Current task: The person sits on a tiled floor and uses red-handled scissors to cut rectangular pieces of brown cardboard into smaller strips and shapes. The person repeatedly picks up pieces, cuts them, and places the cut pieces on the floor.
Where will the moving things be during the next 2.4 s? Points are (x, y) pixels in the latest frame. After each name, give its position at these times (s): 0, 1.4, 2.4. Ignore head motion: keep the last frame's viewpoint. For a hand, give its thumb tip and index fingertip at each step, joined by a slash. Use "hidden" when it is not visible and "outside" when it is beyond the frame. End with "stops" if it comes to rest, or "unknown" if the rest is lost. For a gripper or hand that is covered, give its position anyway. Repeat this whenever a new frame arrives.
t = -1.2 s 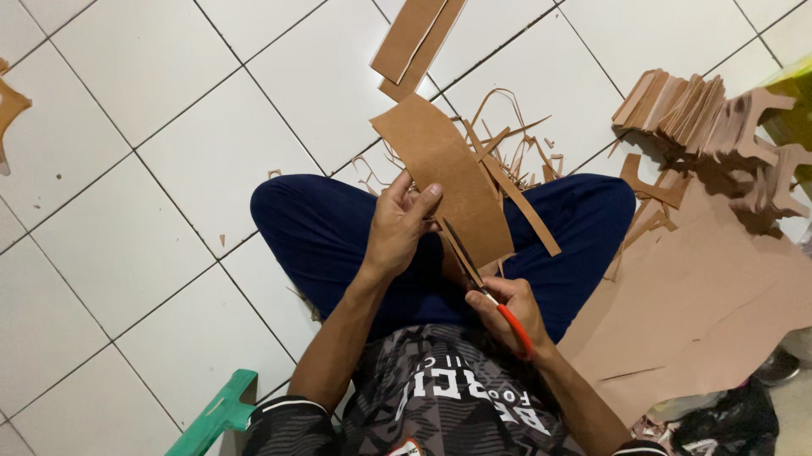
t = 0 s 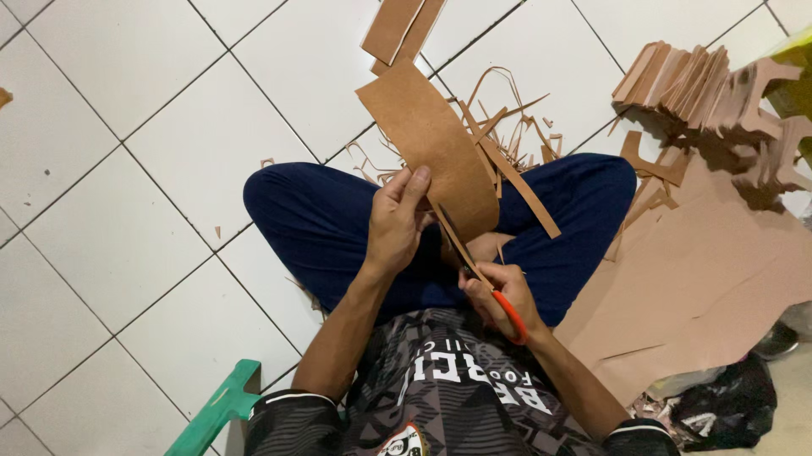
red-handled scissors: (486, 282) (533, 202) (457, 193)
wide rectangular brown cardboard piece: (434, 146) (441, 187) (363, 141)
left hand: (419, 172)/(438, 173) (470, 208)/(471, 192) (386, 147)/(391, 137)
right hand: (467, 281)/(464, 292) (497, 191)/(505, 182) (424, 189)/(438, 176)

